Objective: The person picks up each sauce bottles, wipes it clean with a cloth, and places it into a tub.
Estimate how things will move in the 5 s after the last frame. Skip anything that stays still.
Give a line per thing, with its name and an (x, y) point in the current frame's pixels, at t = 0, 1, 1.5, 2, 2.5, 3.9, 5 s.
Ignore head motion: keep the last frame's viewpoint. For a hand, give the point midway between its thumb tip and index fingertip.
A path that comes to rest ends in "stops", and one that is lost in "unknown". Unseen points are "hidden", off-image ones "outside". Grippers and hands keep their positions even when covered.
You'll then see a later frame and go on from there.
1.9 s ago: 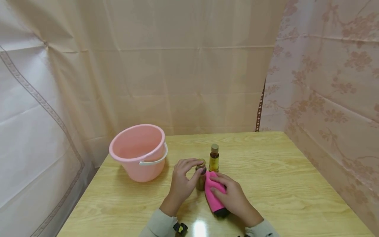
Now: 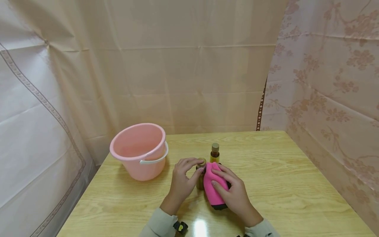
pink and black cloth: (215, 186) (215, 194) (215, 192) (215, 187) (215, 185) (215, 194) (215, 187)

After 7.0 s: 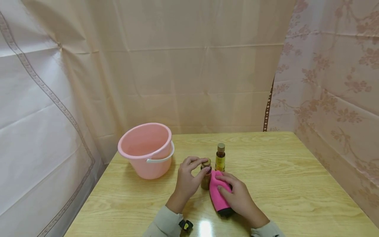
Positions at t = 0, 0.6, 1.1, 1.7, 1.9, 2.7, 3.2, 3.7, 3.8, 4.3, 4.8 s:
right hand: (217, 181) (218, 176) (219, 176) (218, 178) (218, 179) (218, 180) (219, 177) (220, 174) (221, 173) (219, 174) (219, 176)

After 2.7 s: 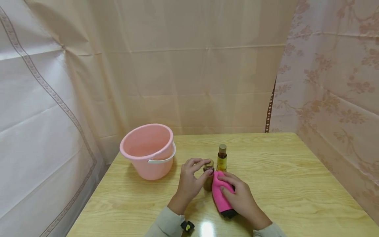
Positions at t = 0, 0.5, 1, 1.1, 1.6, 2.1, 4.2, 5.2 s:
right hand: (220, 181) (220, 178) (222, 175) (222, 174) (221, 174) (220, 177) (221, 176) (221, 180)

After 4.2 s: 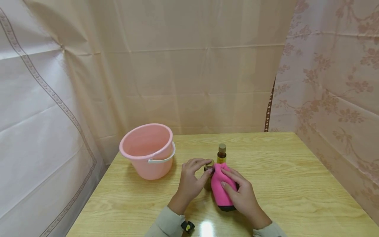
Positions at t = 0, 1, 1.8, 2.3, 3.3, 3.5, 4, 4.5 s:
pink and black cloth: (223, 187) (223, 192) (224, 195) (224, 189) (224, 187) (224, 188) (224, 192) (224, 194)

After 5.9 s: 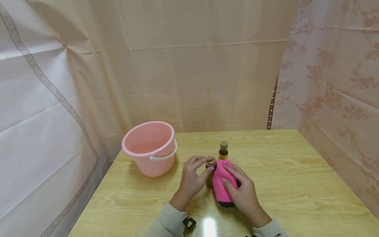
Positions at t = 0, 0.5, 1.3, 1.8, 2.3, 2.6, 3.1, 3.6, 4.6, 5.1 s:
pink and black cloth: (224, 183) (224, 182) (225, 189) (225, 191) (225, 190) (225, 186) (224, 181) (224, 183) (224, 191) (225, 188)

